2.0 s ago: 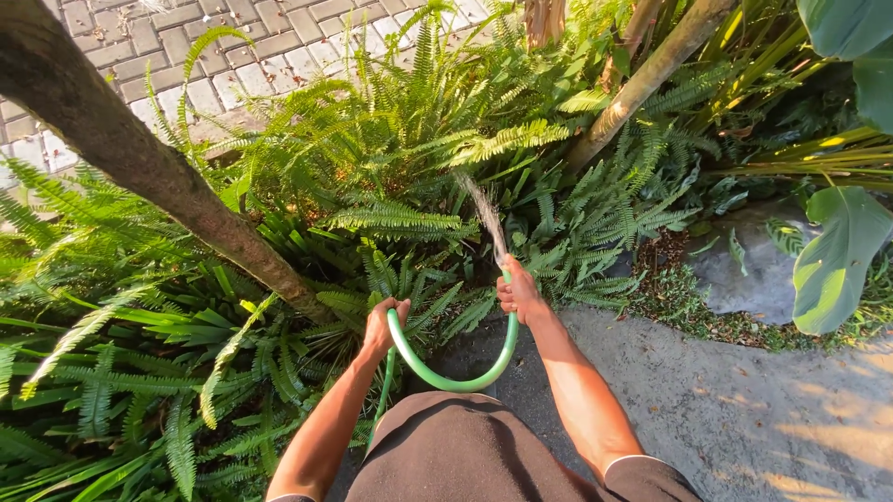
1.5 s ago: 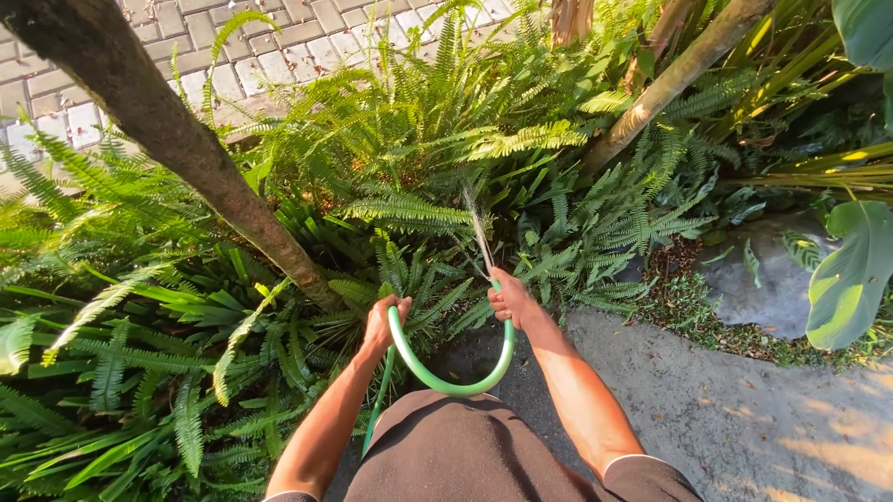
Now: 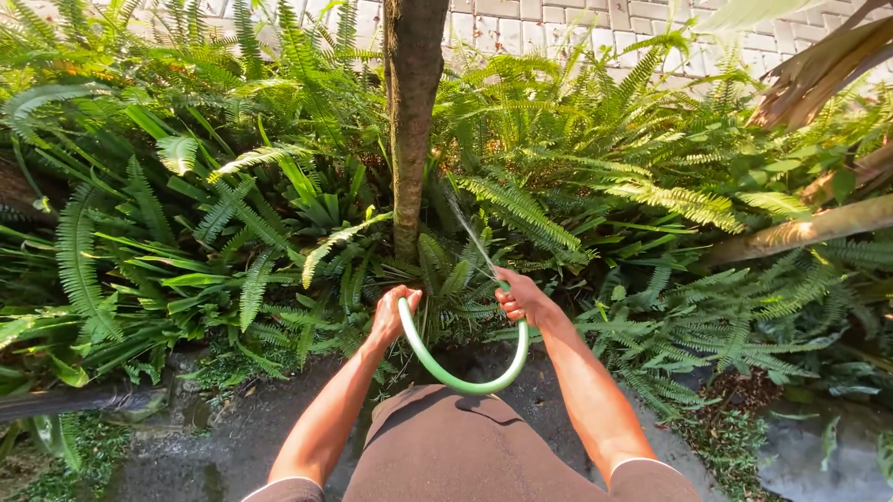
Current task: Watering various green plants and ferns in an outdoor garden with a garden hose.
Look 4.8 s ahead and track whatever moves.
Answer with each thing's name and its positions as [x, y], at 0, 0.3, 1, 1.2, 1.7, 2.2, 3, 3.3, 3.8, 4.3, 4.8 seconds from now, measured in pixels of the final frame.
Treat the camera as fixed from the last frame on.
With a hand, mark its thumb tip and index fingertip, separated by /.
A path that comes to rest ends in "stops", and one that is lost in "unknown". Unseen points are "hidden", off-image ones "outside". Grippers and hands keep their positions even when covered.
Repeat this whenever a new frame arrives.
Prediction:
green garden hose: [472, 389] [479, 387] [513, 375] [520, 375] [519, 382] [500, 385] [396, 400] [375, 396] [368, 384] stops
left hand: [418, 292]/[412, 296] [423, 294]/[418, 297] [443, 295]/[435, 299] [446, 298]/[438, 303] [447, 301]/[440, 305] [423, 306]/[417, 310] [330, 304]/[329, 308] [310, 301]/[311, 306] [302, 297]/[305, 305] stops
right hand: [500, 270]/[493, 279] [500, 267]/[496, 280] [532, 259]/[536, 273] [539, 258]/[539, 269] [543, 265]/[548, 280] [513, 264]/[506, 272] [413, 268]/[417, 288] [402, 269]/[405, 279] [401, 258]/[402, 272] [393, 253]/[397, 267] [372, 247]/[381, 264]

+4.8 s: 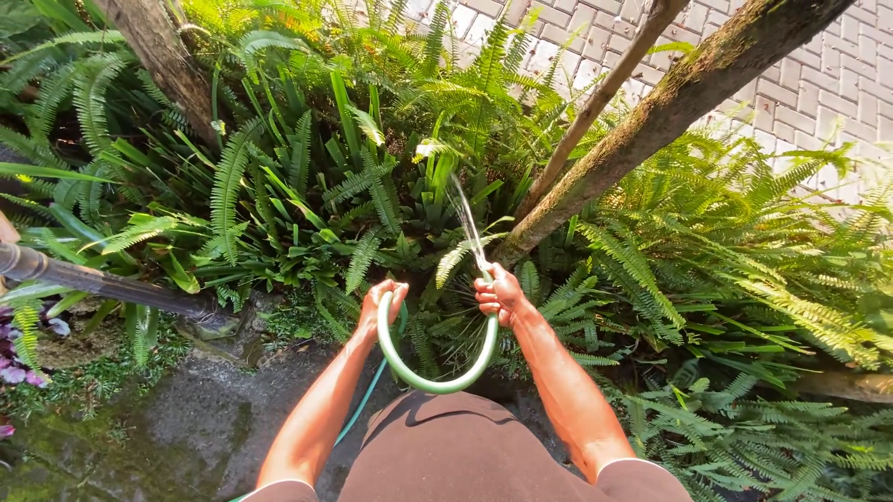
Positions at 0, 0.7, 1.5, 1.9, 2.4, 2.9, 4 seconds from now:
green garden hose: [440, 388] [438, 383] [438, 387] [437, 395] [436, 400] [443, 409] [511, 490]
left hand: [406, 286]/[403, 292] [408, 285]/[405, 294] [410, 287]/[406, 300] [410, 290]/[407, 299] [404, 295]/[402, 303] [407, 301]/[406, 306] [552, 379]/[541, 378]
right hand: [486, 263]/[490, 281] [498, 275]/[498, 283] [498, 282]/[498, 288] [476, 277]/[478, 287] [473, 273]/[478, 290] [457, 289]/[457, 299] [633, 478]/[623, 494]

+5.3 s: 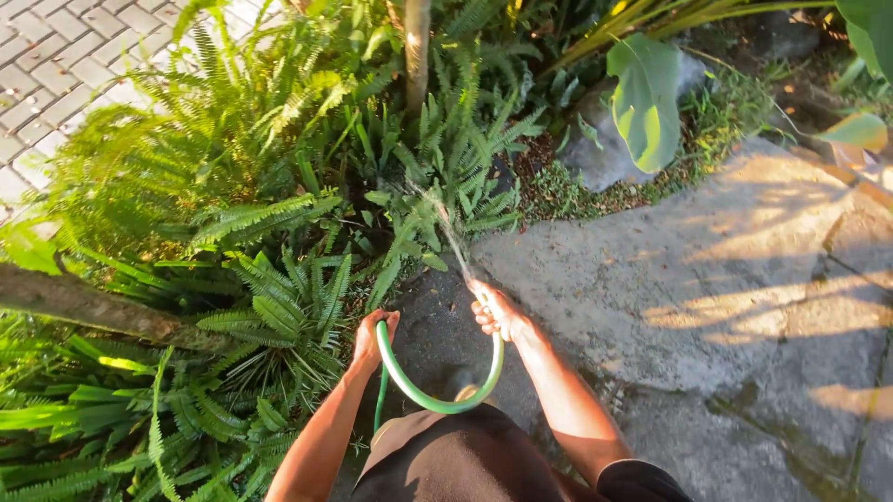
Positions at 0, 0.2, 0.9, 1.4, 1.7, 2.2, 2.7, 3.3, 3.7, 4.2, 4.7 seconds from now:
green garden hose: [444, 407] [447, 400] [519, 335] [530, 321] [523, 294] [516, 280] [503, 282] [532, 276] [537, 265] [546, 252] [581, 233]
left hand: [398, 315]/[396, 322] [405, 307]/[402, 314] [465, 261]/[460, 276] [478, 250]/[470, 264] [467, 225]/[460, 235] [475, 211]/[466, 229] [447, 228]/[433, 238] [460, 236]/[456, 251] [463, 225]/[459, 242] [482, 207]/[475, 222] [498, 199]/[493, 213]
right hand: [477, 279]/[485, 302] [487, 279]/[496, 299] [540, 222]/[549, 237] [545, 220]/[552, 232] [558, 203]/[567, 218] [555, 199]/[550, 208] [543, 194]/[533, 205] [538, 173]/[549, 186] [558, 160]/[563, 177] [586, 141]/[587, 168] [587, 126]/[599, 148]

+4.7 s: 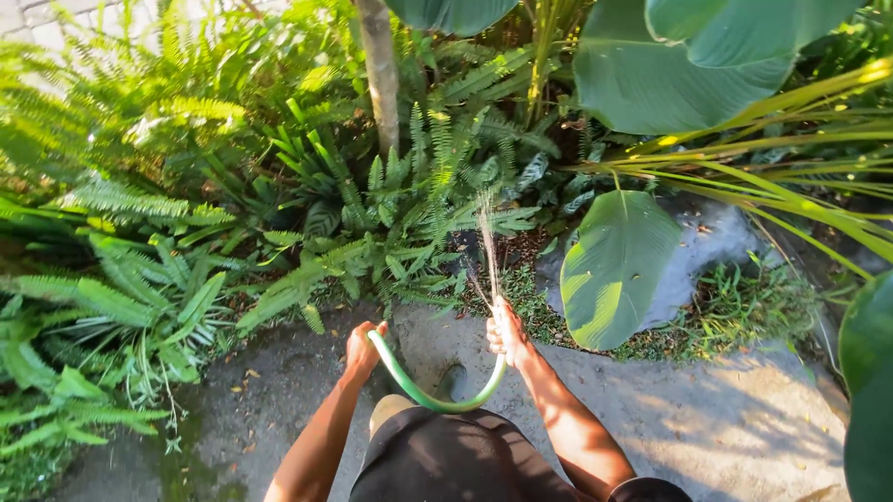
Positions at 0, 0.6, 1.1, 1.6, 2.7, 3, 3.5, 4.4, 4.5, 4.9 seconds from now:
green garden hose: [445, 407] [444, 413] [421, 409] [419, 405] [475, 382] [476, 377] [482, 361] [447, 371] [435, 386] [405, 422]
left hand: [386, 325]/[378, 335] [379, 334]/[371, 346] [355, 337]/[349, 351] [348, 341]/[341, 351] [390, 331]/[382, 342] [390, 325]/[383, 337] [402, 311]/[395, 319] [380, 315]/[375, 321] [375, 321]/[367, 328] [358, 342]/[347, 346]
right hand: [500, 296]/[502, 326] [454, 313]/[466, 325] [423, 294]/[434, 308] [415, 293]/[429, 309] [449, 291]/[468, 298] [452, 280]/[469, 290] [480, 255]/[492, 267] [483, 276]/[493, 290] [471, 285]/[481, 302] [446, 338]/[451, 351]

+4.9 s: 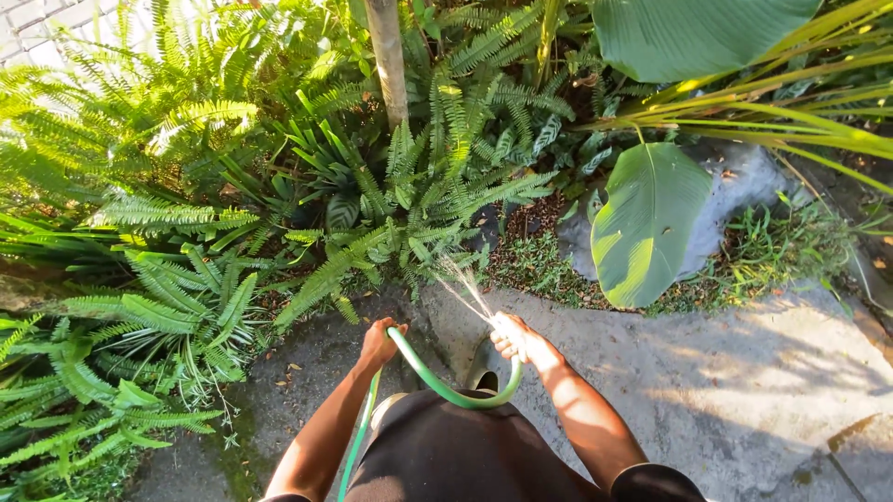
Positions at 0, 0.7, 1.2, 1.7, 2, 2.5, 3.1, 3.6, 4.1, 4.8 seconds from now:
green garden hose: [463, 402] [443, 420] [435, 422] [429, 416] [430, 410] [435, 403] [443, 397] [448, 396] [445, 396] [432, 404]
right hand: [493, 315]/[500, 328] [484, 349]/[489, 358] [482, 340]/[487, 349] [481, 317]/[491, 344] [483, 311]/[491, 339] [468, 301]/[477, 323] [459, 309]/[467, 319] [463, 312]/[472, 321] [464, 295]/[478, 316] [488, 297]/[489, 329]

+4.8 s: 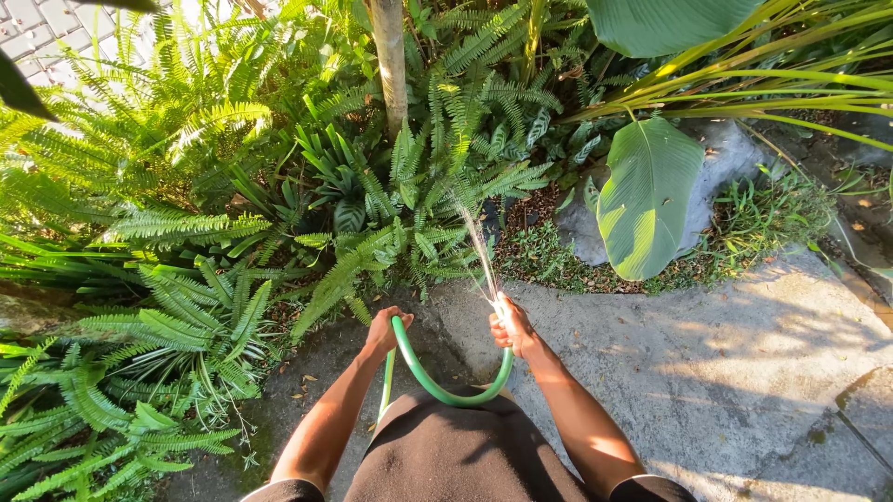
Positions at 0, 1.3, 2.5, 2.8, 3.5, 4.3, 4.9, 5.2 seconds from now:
green garden hose: [455, 400] [455, 418] [481, 413] [477, 413] [464, 420] [456, 424] [467, 423] [468, 422]
left hand: [412, 316]/[405, 323] [414, 322]/[409, 326] [434, 332]/[426, 338] [434, 329]/[428, 337] [437, 330]/[428, 338] [421, 334]/[413, 341] stops
right hand: [501, 290]/[505, 321] [528, 322]/[516, 326] [539, 301]/[534, 329] [532, 306]/[526, 320] [532, 322]/[536, 313] [493, 316]/[488, 317] [478, 331]/[484, 344] [480, 330]/[484, 335]

